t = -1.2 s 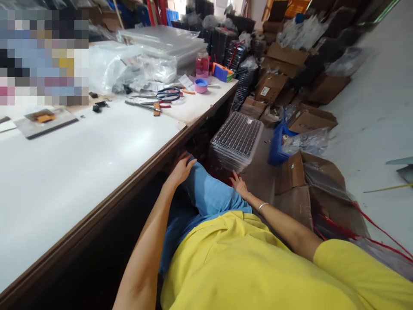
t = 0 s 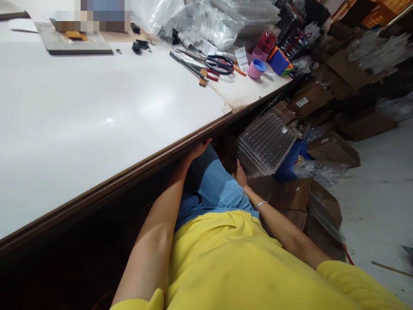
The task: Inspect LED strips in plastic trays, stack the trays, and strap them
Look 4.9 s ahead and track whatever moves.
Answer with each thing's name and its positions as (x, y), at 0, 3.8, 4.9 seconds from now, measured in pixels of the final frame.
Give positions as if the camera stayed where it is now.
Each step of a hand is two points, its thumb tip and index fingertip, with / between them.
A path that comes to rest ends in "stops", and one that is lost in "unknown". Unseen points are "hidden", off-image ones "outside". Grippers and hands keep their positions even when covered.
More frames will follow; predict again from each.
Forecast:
right hand: (233, 173)/(237, 159) (277, 146)/(278, 150) (266, 132)/(273, 129)

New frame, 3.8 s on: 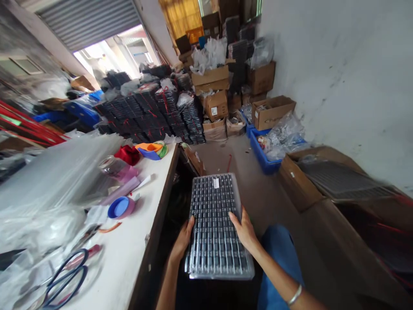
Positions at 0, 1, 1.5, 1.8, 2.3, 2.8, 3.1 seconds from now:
green plastic strap: hidden hidden hidden hidden (190, 178) (201, 187) (209, 193)
right hand: (232, 213)/(240, 202) (206, 225)/(210, 206) stops

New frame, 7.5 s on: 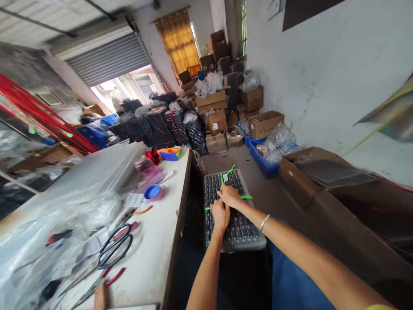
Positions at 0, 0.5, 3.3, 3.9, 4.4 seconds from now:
green plastic strap: (226, 184) (244, 180) (286, 184) (213, 162) (208, 198)
right hand: (217, 191)/(220, 190) (254, 184)/(255, 189) unknown

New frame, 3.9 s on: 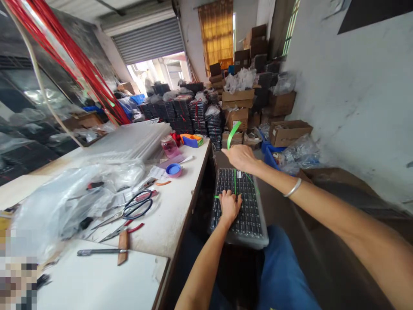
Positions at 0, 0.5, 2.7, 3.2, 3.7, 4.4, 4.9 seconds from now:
green plastic strap: (234, 155) (221, 187) (234, 184) (236, 184) (237, 194) (242, 208) (237, 204)
left hand: (239, 195)/(236, 199) (237, 195)/(234, 191) (243, 199)/(240, 193) (239, 196)/(236, 196) (241, 193)/(237, 190) (241, 209)/(246, 212) (235, 206)/(240, 204)
right hand: (218, 151)/(225, 160) (224, 200)/(223, 186) unknown

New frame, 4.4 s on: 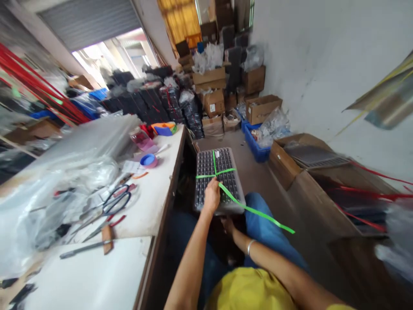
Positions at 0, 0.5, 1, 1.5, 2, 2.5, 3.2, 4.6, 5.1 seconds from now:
green plastic strap: (219, 183) (214, 180) (217, 178) (221, 180) (222, 180) (221, 176) (222, 180) (226, 173) (227, 164)
left hand: (219, 183)/(223, 185) (212, 182)/(217, 179) (218, 180)/(220, 175) (221, 183)/(226, 180) (224, 181)/(228, 182) (221, 179)/(226, 179) (226, 183)/(226, 189) (222, 165)/(220, 163) (226, 167)/(223, 163)

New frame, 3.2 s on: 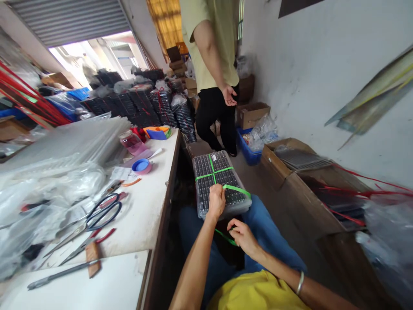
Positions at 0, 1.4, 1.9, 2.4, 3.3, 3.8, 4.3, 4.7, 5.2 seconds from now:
green plastic strap: (220, 184) (224, 177) (224, 169) (221, 169) (226, 201) (228, 210) (226, 203) (225, 203) (220, 194)
left hand: (225, 187)/(224, 193) (219, 170)/(217, 168) (223, 171)/(220, 167) (217, 159)/(215, 163) (240, 214)/(239, 222) (236, 210)/(240, 221) (236, 227)/(244, 225) (224, 199)/(227, 204) (219, 188)/(222, 195)
right hand: (232, 230)/(230, 229) (253, 210)/(245, 209) (241, 236)/(234, 224) (237, 257)/(225, 251) (243, 194)/(234, 183) (239, 232)/(240, 244) (240, 210)/(229, 205) (246, 246)/(248, 255) (234, 238)/(235, 241)

